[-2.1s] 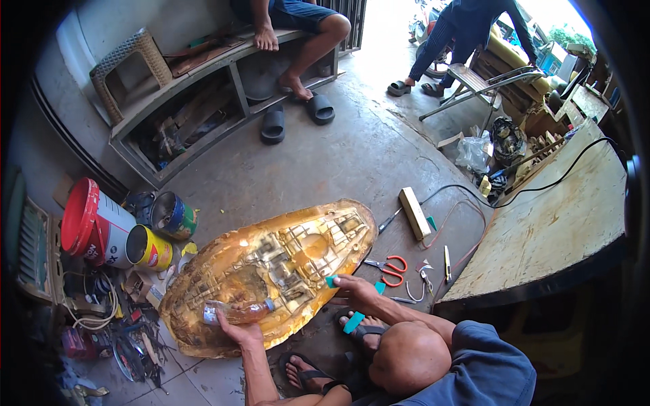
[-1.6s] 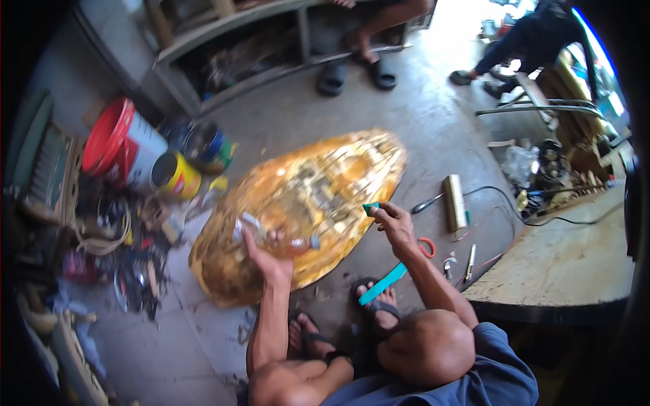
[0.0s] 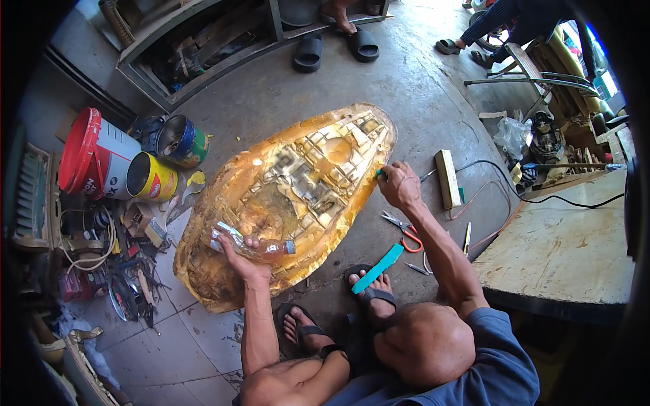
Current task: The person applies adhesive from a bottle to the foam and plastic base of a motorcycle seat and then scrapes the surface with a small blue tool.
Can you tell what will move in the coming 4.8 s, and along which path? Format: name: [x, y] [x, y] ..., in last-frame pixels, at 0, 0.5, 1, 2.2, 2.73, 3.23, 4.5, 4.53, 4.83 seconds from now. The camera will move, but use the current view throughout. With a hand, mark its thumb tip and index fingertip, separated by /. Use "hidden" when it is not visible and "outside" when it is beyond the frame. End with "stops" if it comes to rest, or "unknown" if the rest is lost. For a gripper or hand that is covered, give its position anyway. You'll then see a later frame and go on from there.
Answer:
clear plastic bottle of amber adhesive: [253, 245] [255, 244] [252, 245] [252, 245] [253, 245] [254, 244] [240, 245] [242, 244] [218, 260]
small teal scraper: [381, 174] [375, 151] [366, 156] hidden hidden hidden [307, 158] [306, 166] [276, 226]
left hand: [218, 238]/[232, 229] [222, 237]/[235, 229] [222, 237]/[236, 231] [220, 237]/[237, 234] [219, 237]/[236, 234] [221, 237]/[234, 231] [203, 240]/[216, 232] [202, 237]/[214, 229] [180, 253]/[196, 247]
right hand: [378, 180]/[382, 180] [371, 159]/[376, 159] [369, 158]/[372, 158] [486, 55]/[486, 47] [486, 56]/[487, 50] [490, 55]/[492, 50] [313, 151]/[316, 146] [309, 164]/[312, 160] [284, 227]/[284, 228]

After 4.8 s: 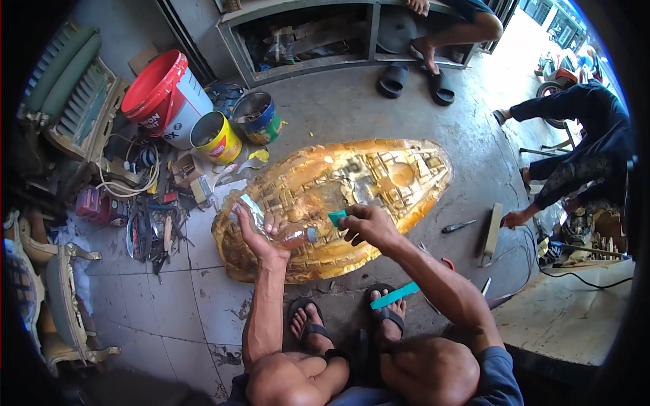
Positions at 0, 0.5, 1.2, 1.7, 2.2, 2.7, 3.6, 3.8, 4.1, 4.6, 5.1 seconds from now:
clear plastic bottle of amber adhesive: [272, 227] [282, 230] [286, 229] [284, 229] [283, 228] [284, 227] [274, 220] [268, 221] [271, 230] [273, 234] [280, 231]
small teal scraper: [337, 217] [344, 212] [411, 151] [414, 155] [418, 159] [443, 156] [330, 231] [333, 214] [388, 143] [316, 163] [343, 215]
left hand: [239, 207]/[256, 208] [254, 214]/[266, 215] [259, 214]/[269, 213] [258, 213]/[268, 213] [258, 213]/[267, 211] [260, 212]/[270, 212] [243, 206]/[261, 208] [244, 207]/[258, 207] [252, 213]/[267, 214] [250, 216]/[266, 220] [252, 216]/[268, 220]
right hand: [345, 220]/[342, 221] [351, 209]/[349, 216] [405, 154]/[411, 160] [394, 200]/[389, 202] [418, 160]/[419, 167] [440, 163]/[440, 164] [329, 232]/[328, 236] [339, 212]/[336, 214] [387, 144]/[391, 147] [320, 165]/[323, 167] [362, 198]/[364, 199]

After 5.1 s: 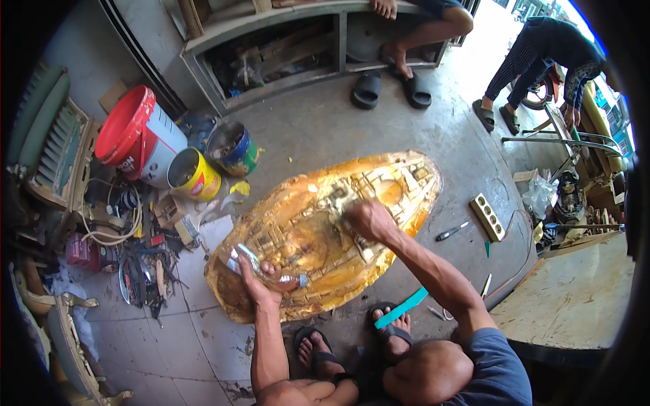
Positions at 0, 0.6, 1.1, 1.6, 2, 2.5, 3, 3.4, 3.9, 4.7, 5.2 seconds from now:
clear plastic bottle of amber adhesive: [264, 271] [183, 295] [270, 307] [224, 264] [227, 268] [269, 288] [275, 290] [271, 290] [278, 286] [241, 286] [273, 303]
small teal scraper: [325, 245] [368, 303] [400, 272] [338, 273] [302, 274] [349, 184] [325, 201] [315, 230] [324, 236] [299, 271] [300, 279]
yellow foam motorcycle seat: [323, 233] [323, 233] [364, 221] [371, 227] stops
left hand: [233, 260]/[250, 261] [163, 280]/[179, 271] [254, 280]/[281, 276] [207, 250]/[231, 249] [184, 260]/[218, 252] [247, 266]/[270, 265] [257, 269]/[281, 269] [256, 266]/[278, 268] [253, 266]/[274, 266] [217, 274]/[233, 270] [255, 281]/[276, 282]
right hand: [342, 224]/[344, 224] [374, 300]/[372, 300] [407, 268]/[401, 274] [351, 273]/[346, 272] [311, 279]/[307, 279] [350, 188]/[349, 189] [333, 202]/[331, 203] [332, 216]/[335, 217] [335, 239]/[337, 236] [313, 266]/[311, 269] [304, 281]/[303, 271]

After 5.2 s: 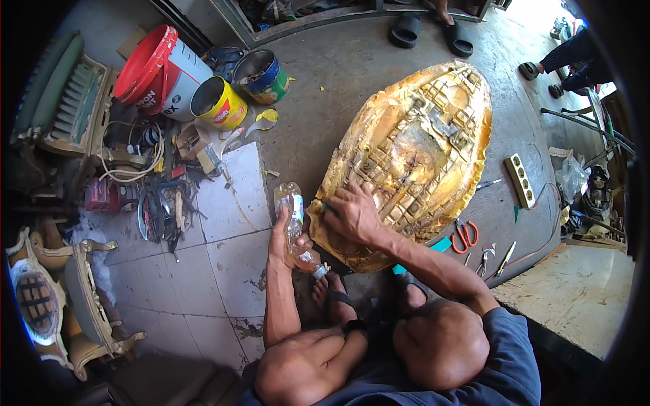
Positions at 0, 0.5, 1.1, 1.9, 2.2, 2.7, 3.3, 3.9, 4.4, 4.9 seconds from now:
clear plastic bottle of amber adhesive: [297, 231] [300, 230] [295, 229] [284, 221] [304, 225] [306, 225] [307, 224] [294, 228] [296, 212] [261, 210]
small teal scraper: [327, 207] [354, 182] [325, 231] [340, 193] [343, 187] [326, 186] [335, 204] [328, 233] [360, 197] [539, 64]
yellow foam motorcycle seat: [406, 164] [406, 164] [406, 164] [406, 164] [406, 164] [408, 166] [408, 165] [401, 166] [408, 147] [408, 147]
left hand: [279, 206]/[302, 209] [286, 204]/[306, 209] [276, 205]/[294, 207] [267, 204]/[286, 203] [300, 208]/[310, 206] [308, 211]/[314, 209] [305, 212]/[313, 210] [282, 213]/[310, 216] [276, 193]/[304, 198] [236, 194]/[247, 185]
right hand: [331, 209]/[331, 199] [353, 198]/[356, 189] [337, 242]/[338, 233] [346, 201]/[342, 199] [352, 189]/[350, 185] [341, 192]/[334, 180] [346, 201]/[339, 198] [343, 241]/[343, 231] [372, 204]/[368, 192] [545, 82]/[537, 75]

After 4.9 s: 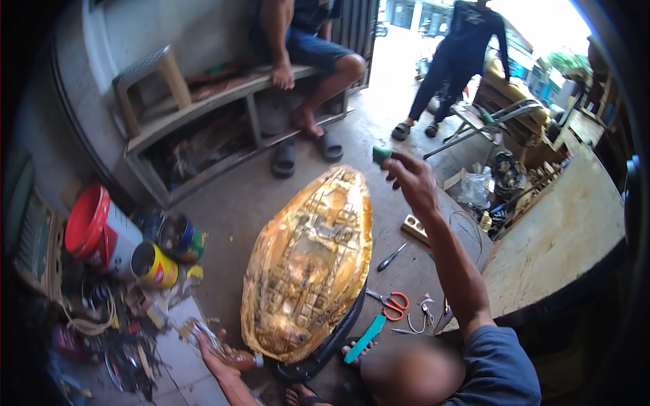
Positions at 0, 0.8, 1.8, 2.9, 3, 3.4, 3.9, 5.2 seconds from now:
clear plastic bottle of amber adhesive: [219, 347] [201, 341] [248, 360] [229, 364] [225, 365] [213, 347] [234, 334] [232, 346]
small teal scraper: [381, 154] [268, 340] [293, 315] [401, 157] [450, 131] [315, 299] [296, 339] [378, 137]
left hand: [196, 336]/[202, 329] [187, 337]/[196, 329] [229, 344]/[245, 344] [207, 351]/[217, 348] [200, 349]/[210, 346] [195, 340]/[206, 336] [208, 328]/[225, 326] [208, 338]/[225, 340]
right hand: [389, 166]/[384, 163] [275, 337]/[280, 344] [302, 314]/[303, 312] [399, 170]/[405, 168] [424, 145]/[428, 145] [329, 296]/[328, 290] [300, 340]/[300, 335] [378, 151]/[383, 144]

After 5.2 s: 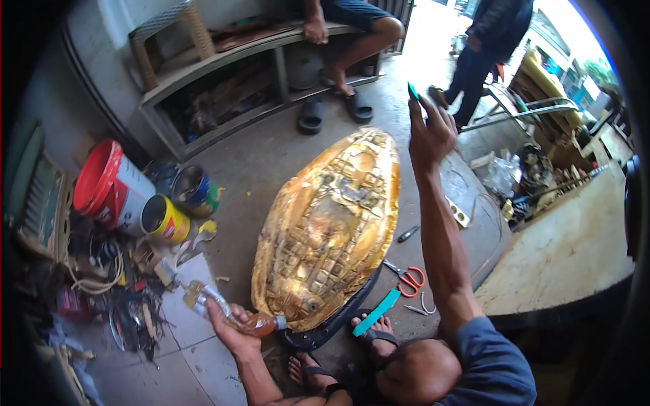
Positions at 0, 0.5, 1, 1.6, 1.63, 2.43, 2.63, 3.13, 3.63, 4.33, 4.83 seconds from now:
clear plastic bottle of amber adhesive: [232, 312] [229, 310] [220, 295] [229, 311] [231, 309] [240, 308] [234, 311] [225, 310] [225, 316] [227, 319] [230, 314]
small teal scraper: [413, 92] [331, 218] [294, 294] [336, 261] [332, 273] [326, 238] [315, 273] [287, 302] [307, 244] [378, 213] [360, 272]
left hand: [206, 303]/[225, 305] [201, 303]/[214, 298] [188, 291]/[212, 287] [208, 307]/[222, 299] [209, 306]/[223, 298] [208, 302]/[229, 300] [202, 305]/[229, 307] [204, 308]/[221, 302] [198, 312]/[219, 311] [201, 317]/[214, 310] [205, 313]/[224, 310]
right hand: [411, 107]/[418, 101] [337, 224]/[344, 221] [298, 294]/[302, 299] [342, 268]/[346, 263] [336, 280]/[340, 274] [327, 236]/[339, 239] [321, 272]/[324, 269] [298, 295]/[294, 299] [314, 235]/[313, 233] [378, 213]/[383, 213] [368, 276]/[368, 273]

